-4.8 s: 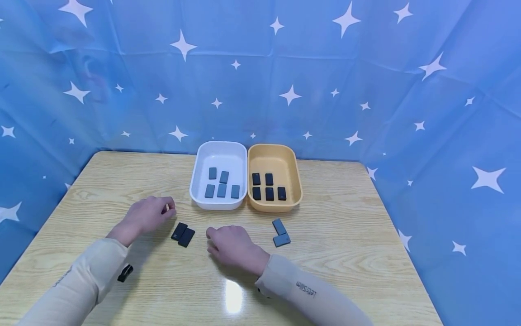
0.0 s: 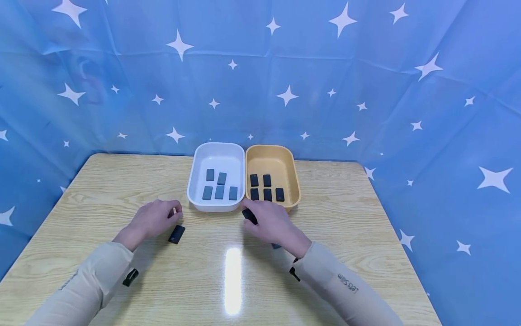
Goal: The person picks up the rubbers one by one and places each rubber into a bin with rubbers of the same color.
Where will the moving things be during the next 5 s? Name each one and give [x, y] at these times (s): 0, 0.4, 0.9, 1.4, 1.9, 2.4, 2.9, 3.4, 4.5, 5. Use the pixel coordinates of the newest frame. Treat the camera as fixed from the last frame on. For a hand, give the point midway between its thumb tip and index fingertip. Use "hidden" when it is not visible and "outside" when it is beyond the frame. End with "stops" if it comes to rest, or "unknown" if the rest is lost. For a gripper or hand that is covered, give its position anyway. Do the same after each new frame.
black rubber: [249, 216] [259, 209] [274, 186] [275, 176] [274, 175] [275, 176] stops
left hand: [187, 216] [188, 217] [194, 221] [204, 226] [210, 230] [214, 229] [218, 231] [232, 235] [234, 242] [229, 241]
right hand: [251, 216] [260, 208] [277, 187] [281, 179] [281, 177] [281, 178] [281, 176] [284, 179] [282, 225] [281, 227]

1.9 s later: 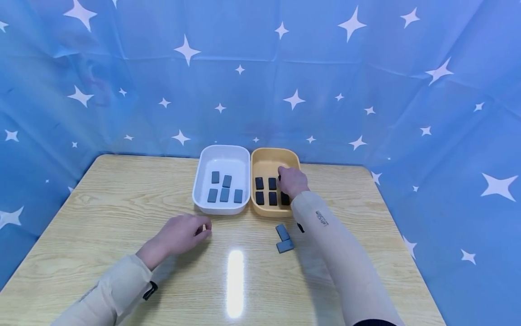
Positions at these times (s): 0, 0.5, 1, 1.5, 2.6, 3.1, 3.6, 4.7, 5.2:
left hand: [216, 233] [220, 233] [223, 235] [238, 239] [239, 246] stops
right hand: [286, 180] [286, 181] [286, 179] [290, 183] [287, 229] [287, 231] [286, 233] [284, 233] [281, 235]

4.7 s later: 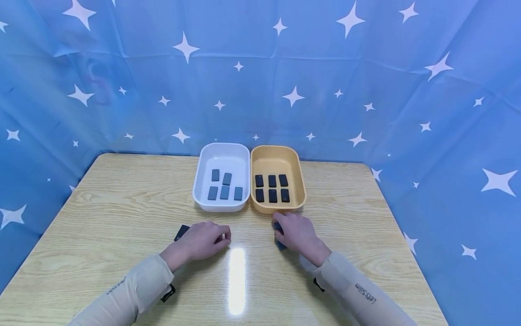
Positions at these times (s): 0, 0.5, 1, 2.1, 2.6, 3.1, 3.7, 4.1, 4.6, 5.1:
gray-blue rubber: [277, 227] [274, 230] [269, 228] [255, 205] [244, 191] [239, 177] [235, 173] hidden hidden hidden
left hand: [235, 243] [235, 243] [234, 242] [234, 243] [233, 243] [233, 242] [230, 241] [229, 241] [226, 240] [224, 240]
right hand: [283, 229] [280, 232] [275, 230] [261, 204] [251, 191] [243, 178] [242, 171] stops

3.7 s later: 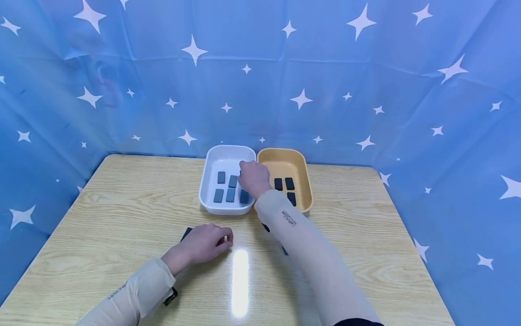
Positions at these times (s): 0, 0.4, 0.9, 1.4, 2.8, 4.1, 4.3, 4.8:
left hand: [236, 245] [235, 245] [232, 244] [230, 243] [232, 243] [243, 239] [260, 243] [292, 249]
right hand: [248, 174] [245, 178] [245, 180] [245, 176] [266, 214] [288, 238] [297, 237] [316, 236]

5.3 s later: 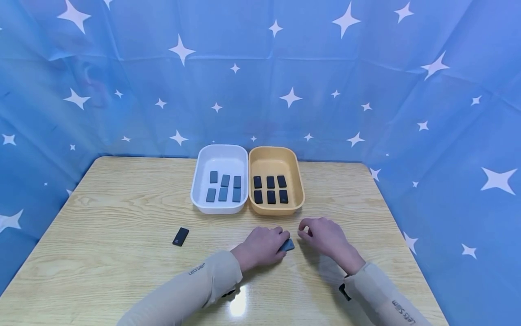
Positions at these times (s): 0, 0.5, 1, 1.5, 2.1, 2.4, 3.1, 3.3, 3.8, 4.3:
gray-blue rubber: [287, 245] [278, 246] [259, 238] [246, 228] [233, 196] [225, 186] [218, 165] stops
left hand: [291, 248] [281, 250] [262, 242] [250, 232] [235, 200] [230, 189] [222, 173] stops
right hand: [307, 234] [305, 235] [300, 238] [294, 240] [290, 242] [289, 243] [286, 245] [285, 246] [286, 248] [288, 249]

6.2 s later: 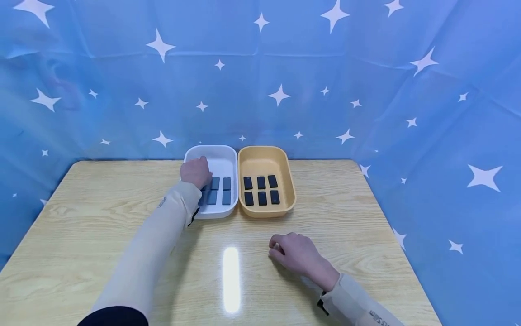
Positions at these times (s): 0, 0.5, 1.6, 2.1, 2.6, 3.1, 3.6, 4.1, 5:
black rubber: [167, 246] [167, 246] [167, 246] [167, 246] [168, 244] [170, 240] [182, 240] [209, 232] [245, 185]
left hand: [211, 171] [207, 164] [185, 203] [172, 231] [178, 241] [179, 242] [189, 242] [218, 236] [251, 190]
right hand: [277, 252] [271, 251] [269, 252] [268, 252] [268, 253] [267, 253] [268, 254] [269, 253] [273, 252]

